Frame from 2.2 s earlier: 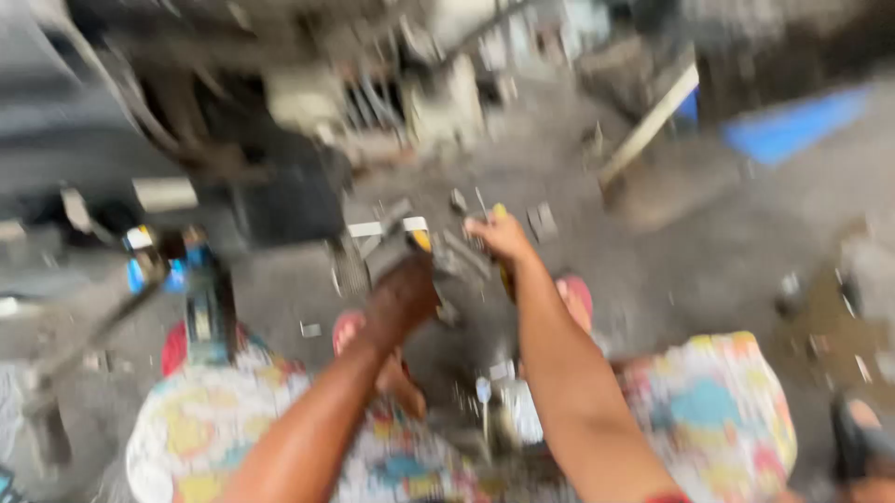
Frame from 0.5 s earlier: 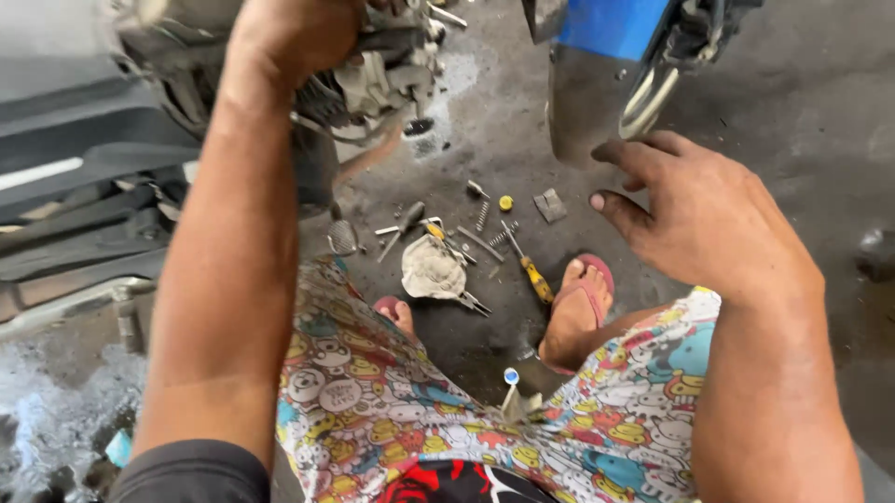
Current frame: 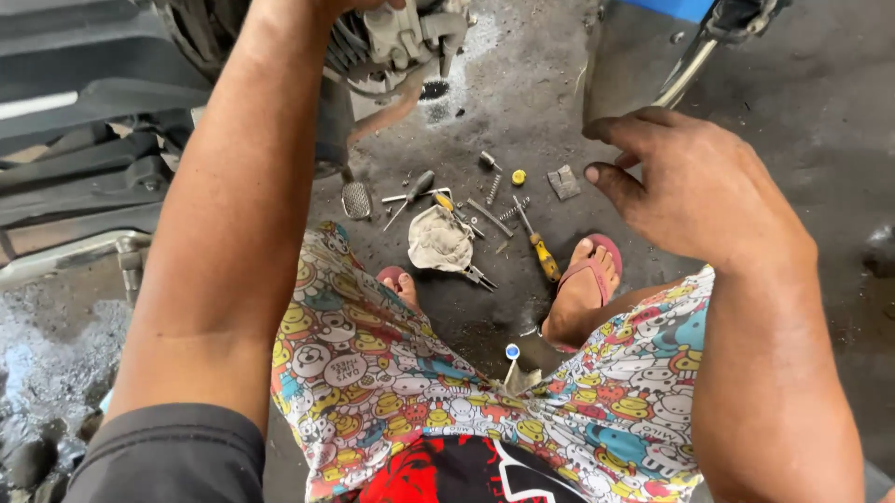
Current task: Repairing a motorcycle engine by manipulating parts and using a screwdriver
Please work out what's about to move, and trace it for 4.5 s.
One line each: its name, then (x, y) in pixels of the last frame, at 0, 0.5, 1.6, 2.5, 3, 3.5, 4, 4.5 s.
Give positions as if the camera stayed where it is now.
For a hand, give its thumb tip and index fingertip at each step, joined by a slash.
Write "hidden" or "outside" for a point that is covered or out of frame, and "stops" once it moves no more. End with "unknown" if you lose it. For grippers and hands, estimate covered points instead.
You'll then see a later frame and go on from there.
yellow-handled screwdriver: (538, 245) (538, 245) (517, 134) (460, 89) (466, 56) (482, 86) (467, 97) (460, 93)
right hand: (603, 175)/(595, 138) (533, 194)/(541, 187) (514, 174)/(540, 148) (458, 117)/(484, 72) (491, 101)/(501, 59) (734, 161)/(728, 159) (783, 196)/(780, 206) (608, 180)/(638, 131)

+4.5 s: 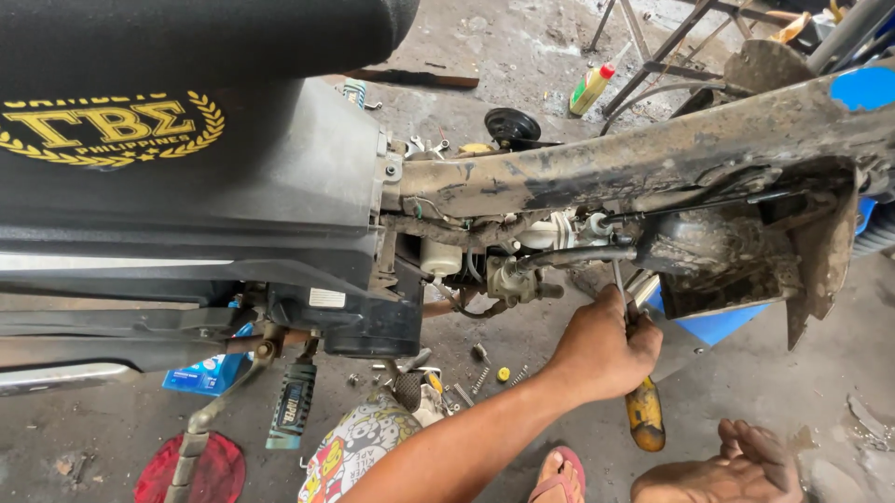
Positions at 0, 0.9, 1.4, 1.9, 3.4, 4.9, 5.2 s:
yellow-handled screwdriver: (636, 374) (645, 375) (644, 374) (660, 374) (520, 443) (487, 437) (487, 437)
left hand: (649, 323)/(629, 326) (656, 317)/(637, 319) (656, 317)/(639, 319) (660, 314)/(645, 325) (577, 247)/(562, 250) (530, 248)/(517, 249) (526, 265)/(510, 266)
right hand: (778, 497)/(746, 436) (719, 413)/(719, 387) (687, 391)/(716, 386) unknown

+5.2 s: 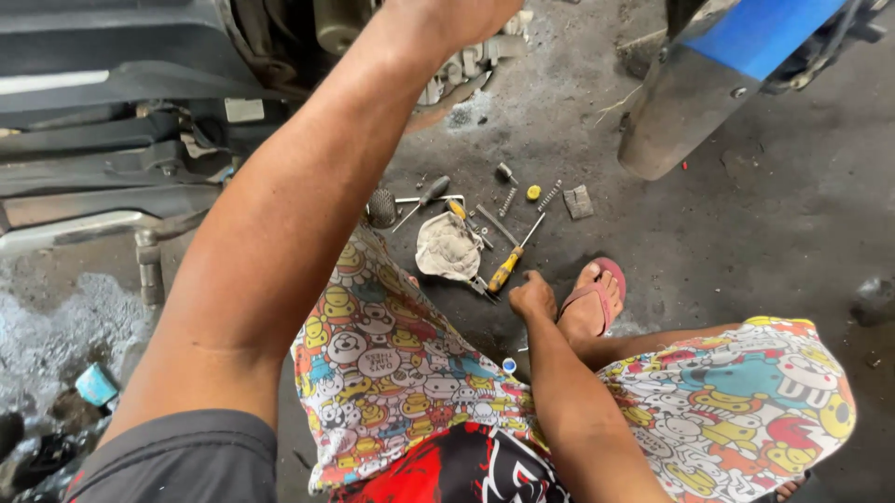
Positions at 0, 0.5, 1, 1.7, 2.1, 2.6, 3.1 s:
left hand: (467, 21)/(454, 30) outside outside outside outside outside outside
right hand: (520, 287)/(523, 274) (585, 158)/(581, 140) outside outside outside outside outside

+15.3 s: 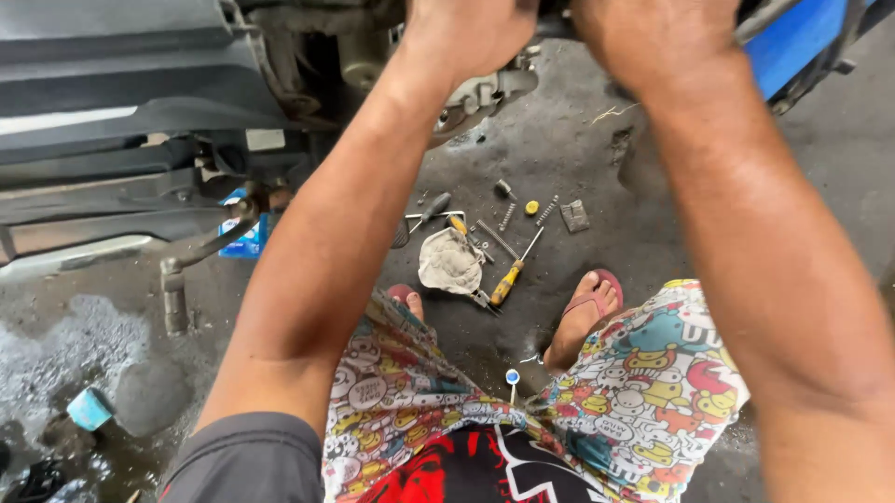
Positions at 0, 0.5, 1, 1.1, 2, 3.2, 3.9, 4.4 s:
carburetor cap with throttle slide and cable: hidden outside outside outside outside (643, 97) (591, 124) (561, 59)
right hand: (611, 12)/(609, 6) outside outside outside outside (740, 22)/outside (670, 79)/(677, 43) (564, 110)/(551, 101)

